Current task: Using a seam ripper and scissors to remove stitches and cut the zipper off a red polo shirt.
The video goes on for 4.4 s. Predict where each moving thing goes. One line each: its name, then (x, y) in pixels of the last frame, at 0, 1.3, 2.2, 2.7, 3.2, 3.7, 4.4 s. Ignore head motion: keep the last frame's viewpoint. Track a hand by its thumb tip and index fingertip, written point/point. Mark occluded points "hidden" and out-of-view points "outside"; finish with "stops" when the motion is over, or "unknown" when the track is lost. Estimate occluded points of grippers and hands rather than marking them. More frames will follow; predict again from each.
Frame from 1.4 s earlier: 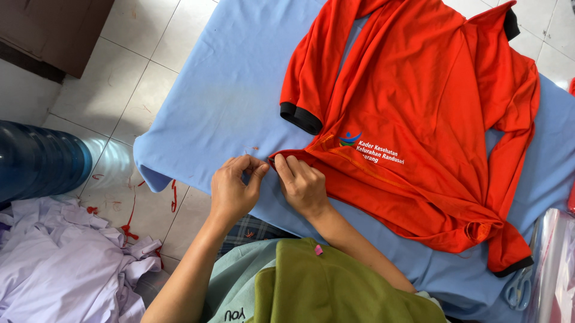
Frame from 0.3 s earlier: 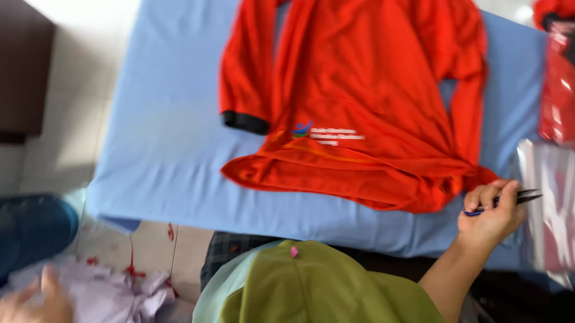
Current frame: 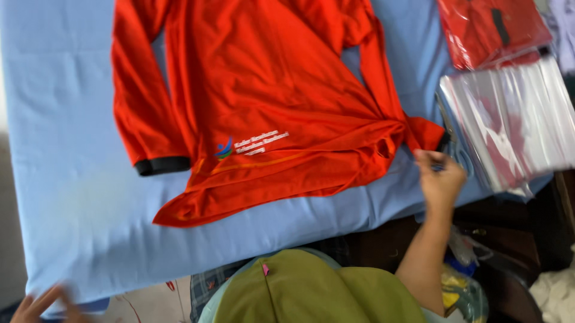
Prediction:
red long-sleeved polo shirt: (270, 90) (243, 100) (237, 107) (236, 110) (232, 107) (233, 102) (237, 87)
small black thread snips: (435, 162) (355, 131) (301, 171) (346, 170) (468, 229) (430, 219) (295, 232)
left hand: (62, 288)/(63, 279) (73, 159)/(47, 139) (162, 193)/(157, 186) (161, 200)/(165, 193) (126, 152)/(119, 148) (242, 184)/(228, 199) (211, 176)/(207, 171)
right hand: (418, 151)/(422, 155) (328, 135)/(332, 132) (281, 184)/(284, 174) (330, 170)/(332, 175) (457, 242)/(456, 244) (404, 221)/(407, 225) (280, 231)/(277, 233)

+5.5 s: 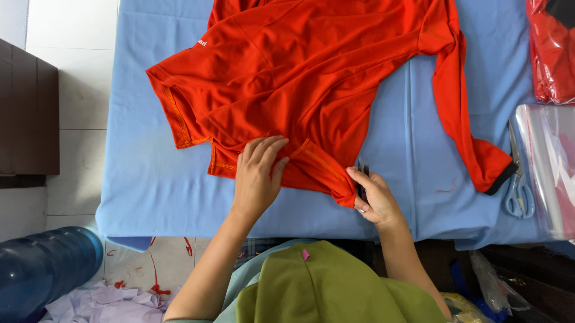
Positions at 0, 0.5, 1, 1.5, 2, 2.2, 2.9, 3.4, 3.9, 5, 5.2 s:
red long-sleeved polo shirt: (314, 79) (314, 79) (311, 76) (311, 73) (309, 75) (311, 76) (310, 76) (311, 77) (311, 77) (303, 78) (301, 77)
small black thread snips: (362, 181) (370, 165) (336, 163) (331, 171) (314, 168) (314, 167) (321, 165) (317, 166) (317, 167) (349, 156) (341, 149)
left hand: (282, 155)/(282, 143) (298, 157)/(293, 145) (307, 159)/(307, 158) (299, 162)/(301, 163) (301, 164)/(302, 167) (301, 165)/(303, 167) (301, 165)/(302, 169) (301, 165)/(302, 171) (301, 165)/(303, 170) (259, 149)/(258, 145) (259, 149)/(257, 147)
right hand: (349, 169)/(350, 180) (342, 162)/(348, 158) (311, 167)/(314, 165) (314, 171)/(305, 167) (305, 168)/(302, 173) (305, 167)/(305, 172) (312, 165)/(317, 171) (309, 167)/(315, 173) (312, 164)/(315, 172) (324, 156)/(327, 155) (321, 154)/(326, 149)

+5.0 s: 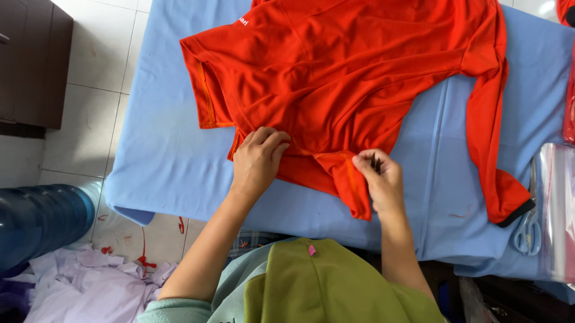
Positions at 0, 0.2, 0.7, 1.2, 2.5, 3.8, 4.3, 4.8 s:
small black thread snips: (376, 165) (369, 157) (303, 153) (301, 151) (298, 149) (324, 162) (301, 163) (293, 152)
left hand: (286, 142)/(286, 138) (286, 143)/(284, 140) (282, 143)/(280, 143) (285, 144)/(284, 146) (287, 146)/(285, 149) (303, 150)/(300, 149) (285, 142)/(286, 150) (283, 145)/(282, 151)
right hand: (350, 160)/(352, 160) (348, 158)/(353, 154) (296, 153)/(303, 153) (296, 151)/(303, 151) (295, 149)/(299, 149) (304, 166)/(308, 162) (295, 165)/(299, 164) (293, 156)/(299, 161)

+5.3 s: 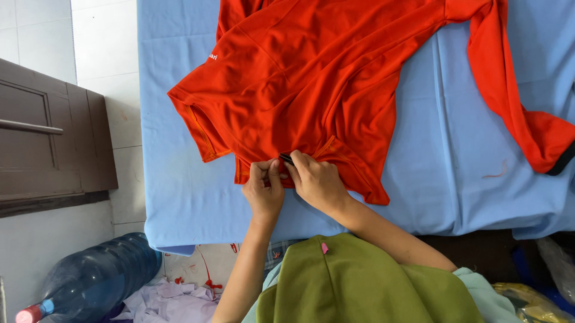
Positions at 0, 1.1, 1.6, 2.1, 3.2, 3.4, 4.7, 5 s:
red long-sleeved polo shirt: (314, 81) (316, 79) (319, 80) (311, 83) (362, 71) (360, 62) (353, 69) (347, 71)
small black thread snips: (287, 160) (309, 167) (355, 161) (362, 152) (555, 120) outside (550, 119) (554, 109)
left hand: (274, 161)/(275, 165) (190, 205)/(175, 199) (302, 165)/(307, 170) (309, 167)/(302, 157) (200, 95)/(196, 126) (216, 99)/(219, 113) (209, 111)/(224, 113) (213, 129)/(211, 116)
right hand: (287, 165)/(295, 165) (293, 170)/(293, 163) (323, 167)/(320, 169) (343, 147)/(336, 146) (536, 104)/(524, 108) (569, 99)/(569, 110) (535, 94)/(525, 104) (514, 100)/(522, 103)

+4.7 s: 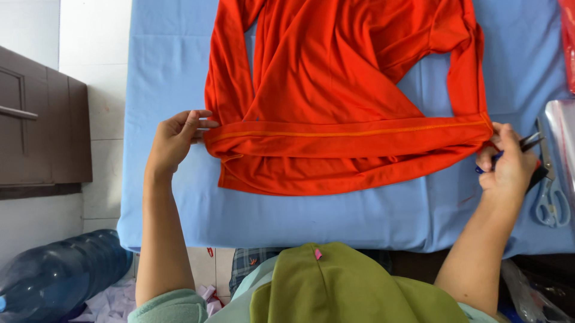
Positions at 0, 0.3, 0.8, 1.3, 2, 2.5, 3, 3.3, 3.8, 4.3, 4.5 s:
red long-sleeved polo shirt: (341, 85) (336, 86) (334, 88) (330, 96) (334, 98) (330, 98) stops
small black thread snips: (514, 150) (518, 141) (496, 157) (505, 179) (371, 192) (361, 192) (340, 188) (339, 187) (340, 191) (340, 186) (355, 183)
left hand: (197, 111)/(212, 114) (200, 129)/(199, 116) (238, 165)/(223, 182) (213, 169)/(215, 170) (345, 182)/(339, 180) (334, 181)/(332, 184) (332, 179)/(329, 182) (331, 181)/(327, 185) (326, 178)/(323, 184) (328, 182)/(325, 188) (314, 184)/(315, 191)
right hand: (503, 126)/(494, 134) (485, 130)/(491, 133) (463, 151)/(466, 163) (476, 169)/(478, 175) (356, 184)/(357, 178) (347, 193)/(351, 187) (337, 192)/(347, 194) (338, 190)/(347, 195) (336, 192)/(347, 197) (337, 185)/(345, 191) (343, 186)/(352, 188)

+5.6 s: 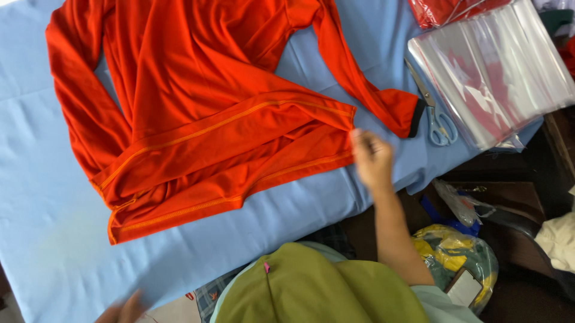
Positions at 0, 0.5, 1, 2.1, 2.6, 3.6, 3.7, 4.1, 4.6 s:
red long-sleeved polo shirt: (207, 94) (203, 89) (199, 74) (214, 76) (200, 98) (179, 109) (182, 107) stops
small black thread snips: (369, 147) (312, 158) (393, 138) (346, 139) (320, 208) (252, 230) (246, 223) (241, 228) (241, 229)
left hand: (147, 290)/(154, 286) (124, 220)/(115, 225) (24, 133)/(6, 113) (149, 141)/(120, 159) outside (224, 224)/(218, 223) (225, 223)/(222, 224) (221, 225)/(221, 229) (222, 227)/(222, 231)
right hand: (357, 134)/(352, 146) (293, 160)/(306, 171) (373, 140)/(375, 130) (327, 138)/(332, 152) (309, 197)/(327, 242) (236, 233)/(228, 227) (232, 227)/(228, 217) (238, 231)/(228, 219) (236, 234)/(244, 228)

